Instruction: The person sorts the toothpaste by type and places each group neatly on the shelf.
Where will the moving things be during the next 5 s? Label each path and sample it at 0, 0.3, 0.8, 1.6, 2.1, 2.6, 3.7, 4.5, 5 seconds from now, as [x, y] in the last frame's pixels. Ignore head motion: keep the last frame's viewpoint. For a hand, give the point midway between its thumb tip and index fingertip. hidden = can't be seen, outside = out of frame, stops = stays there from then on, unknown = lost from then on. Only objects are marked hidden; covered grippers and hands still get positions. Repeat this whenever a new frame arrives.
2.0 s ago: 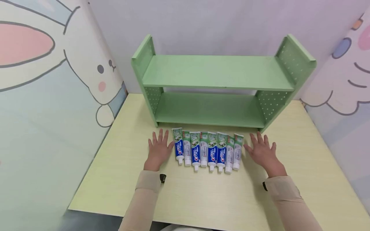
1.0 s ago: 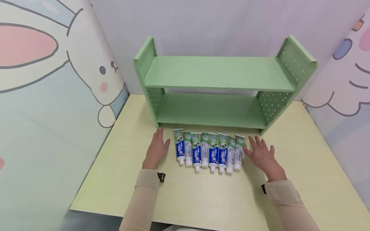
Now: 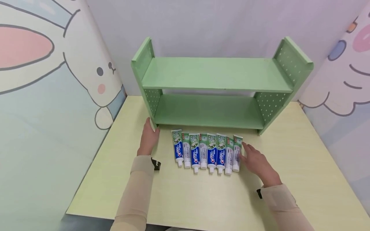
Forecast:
white and green toothpaste tube: [237, 153] [237, 153] [237, 153] [237, 153] [237, 154] [238, 153] [241, 156] [245, 156] [246, 153]
right hand: [243, 150] [241, 153] [240, 155] [239, 158] [240, 158] [240, 158] [245, 159] [248, 159] [249, 157]

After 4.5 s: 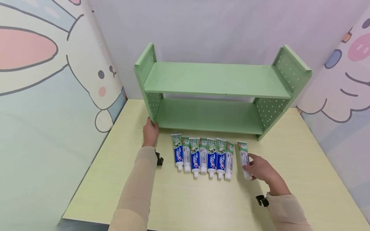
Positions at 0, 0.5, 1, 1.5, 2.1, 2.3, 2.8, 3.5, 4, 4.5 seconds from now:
white and green toothpaste tube: [245, 160] [246, 157] [248, 153] [249, 149] [253, 142] [255, 139] [260, 130] [266, 115] [267, 102] [271, 93]
right hand: [248, 163] [249, 161] [251, 157] [253, 154] [257, 149] [259, 146] [264, 137] [270, 120] [272, 107] [277, 96]

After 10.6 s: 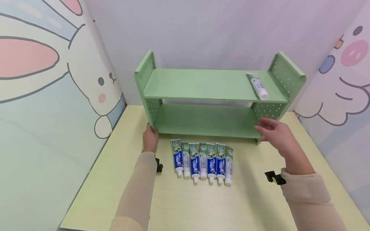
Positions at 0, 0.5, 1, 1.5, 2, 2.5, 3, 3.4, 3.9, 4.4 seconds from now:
right hand: [260, 123] [254, 130] [248, 137] [243, 145] [240, 151] [237, 158] [235, 162] [234, 166] [233, 168] [232, 170]

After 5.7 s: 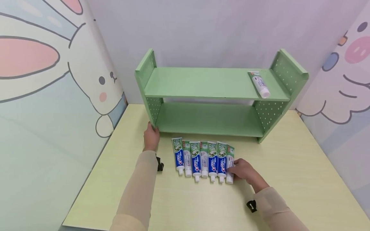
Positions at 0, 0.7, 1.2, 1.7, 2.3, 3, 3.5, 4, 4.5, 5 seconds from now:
white and green toothpaste tube: [230, 164] [232, 165] [233, 165] [235, 163] [236, 160] [236, 156] [238, 153] [238, 148] [239, 142] [240, 132]
right hand: [233, 170] [234, 169] [236, 170] [238, 168] [239, 165] [240, 161] [241, 159] [242, 155] [242, 149] [244, 139]

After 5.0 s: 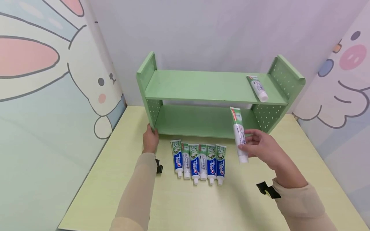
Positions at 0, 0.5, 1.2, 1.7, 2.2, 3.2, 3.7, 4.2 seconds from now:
white and green toothpaste tube: [239, 134] [239, 126] [239, 112] [239, 102] [239, 94] [236, 88] stops
right hand: [243, 141] [242, 131] [243, 117] [242, 107] [241, 98] [238, 89] stops

